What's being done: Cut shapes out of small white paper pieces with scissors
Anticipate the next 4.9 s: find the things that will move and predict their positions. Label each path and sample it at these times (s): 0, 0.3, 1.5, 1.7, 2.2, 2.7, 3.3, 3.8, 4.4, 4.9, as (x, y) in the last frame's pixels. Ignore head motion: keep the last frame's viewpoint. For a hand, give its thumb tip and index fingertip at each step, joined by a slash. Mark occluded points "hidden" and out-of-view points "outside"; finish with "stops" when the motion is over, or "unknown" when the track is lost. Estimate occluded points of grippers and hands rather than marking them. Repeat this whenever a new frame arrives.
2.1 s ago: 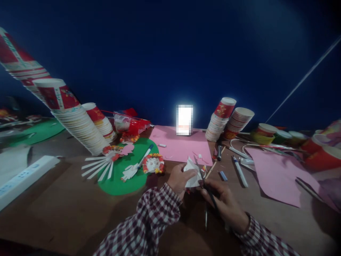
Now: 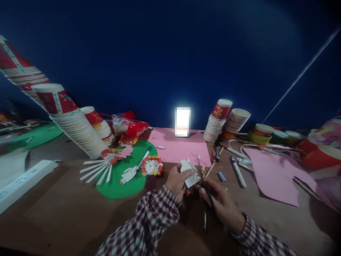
small white paper cutout: (190, 174) (191, 174) (190, 175) (190, 175) (190, 175) (190, 175) (190, 175) (193, 173) (197, 174) (198, 176)
black-handled scissors: (203, 183) (202, 183) (201, 183) (201, 184) (202, 184) (202, 183) (202, 184) (205, 179) (209, 177) (212, 176)
left hand: (197, 169)/(192, 167) (198, 170)/(193, 168) (197, 170)/(192, 168) (196, 170)/(192, 168) (197, 170)/(193, 168) (197, 170)/(193, 168) (197, 169)/(192, 168) (195, 167)/(195, 168) (197, 173)/(201, 164) (199, 171)/(201, 168)
right hand: (200, 190)/(195, 183) (199, 191)/(194, 183) (198, 191)/(193, 185) (198, 191)/(194, 185) (198, 191)/(193, 185) (199, 190)/(193, 184) (199, 191)/(192, 183) (201, 187)/(196, 180) (204, 183)/(202, 179) (206, 180)/(205, 176)

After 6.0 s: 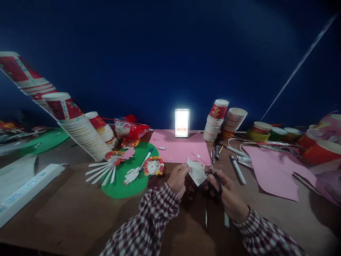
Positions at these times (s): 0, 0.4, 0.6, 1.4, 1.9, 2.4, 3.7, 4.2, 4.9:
small white paper cutout: (197, 172) (195, 172) (194, 173) (194, 173) (195, 172) (196, 172) hidden (187, 160) (184, 155)
black-handled scissors: (213, 171) (213, 171) (212, 173) (210, 173) (211, 174) (212, 174) (206, 174) (205, 177) (202, 177)
left hand: (195, 167)/(198, 167) (195, 169)/(198, 162) (193, 169)/(196, 159) (196, 169)/(198, 162) stops
right hand: (208, 175)/(205, 171) (207, 177)/(205, 171) (206, 179)/(204, 172) (204, 182)/(203, 172) (205, 181)/(203, 172) (204, 181)/(203, 172) (202, 184)/(199, 176) (201, 186)/(198, 177) (198, 189)/(195, 178)

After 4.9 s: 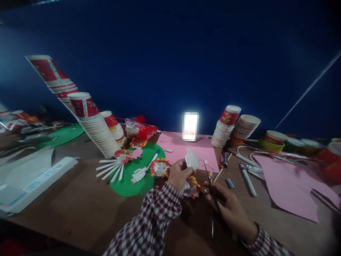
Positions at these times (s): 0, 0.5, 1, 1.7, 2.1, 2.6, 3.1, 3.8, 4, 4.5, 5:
small white paper cutout: (192, 159) (191, 158) (191, 157) (193, 158) (193, 158) (195, 162) (206, 182) (205, 180) (205, 181) (206, 175) (209, 181)
black-handled scissors: (210, 184) (209, 185) (208, 184) (207, 184) (208, 185) (214, 183) (232, 180) (226, 178) (227, 179) (223, 183) (228, 179)
left hand: (195, 169)/(195, 162) (195, 166)/(193, 160) (194, 166)/(192, 160) (195, 166)/(193, 160) (195, 167)/(194, 160) (196, 166)/(193, 162) (206, 178)/(206, 178) (207, 178)/(208, 178) (207, 178)/(208, 178) (209, 177)/(206, 176) (208, 186)/(212, 181)
right hand: (206, 196)/(202, 184) (206, 197)/(202, 183) (205, 198)/(201, 184) (206, 198)/(201, 184) (206, 198)/(201, 185) (210, 192)/(206, 181) (221, 182)/(222, 173) (217, 187)/(216, 176) (218, 186)/(217, 175) (214, 190)/(213, 176) (220, 184)/(218, 174)

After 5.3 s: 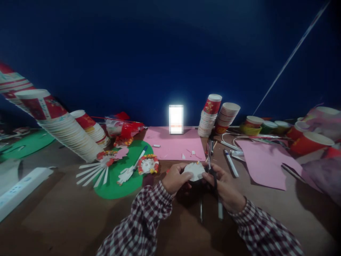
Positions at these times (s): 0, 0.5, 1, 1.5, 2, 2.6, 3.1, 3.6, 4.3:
small white paper cutout: (194, 171) (197, 165) (187, 157) (179, 152) (186, 156) (188, 157) stops
black-handled scissors: (210, 169) (213, 165) (208, 168) (195, 175) stops
left hand: (196, 174)/(197, 172) (198, 169)/(195, 169) (187, 160)/(184, 163) (179, 155)/(177, 157) (186, 159)/(184, 161) (187, 160)/(187, 162) (189, 161)/(188, 163) (190, 163)/(188, 164) (190, 164)/(189, 165)
right hand: (202, 175)/(202, 164) (206, 170)/(207, 161) (203, 172)/(200, 165) (194, 186)/(189, 177) (194, 184)/(189, 177) stops

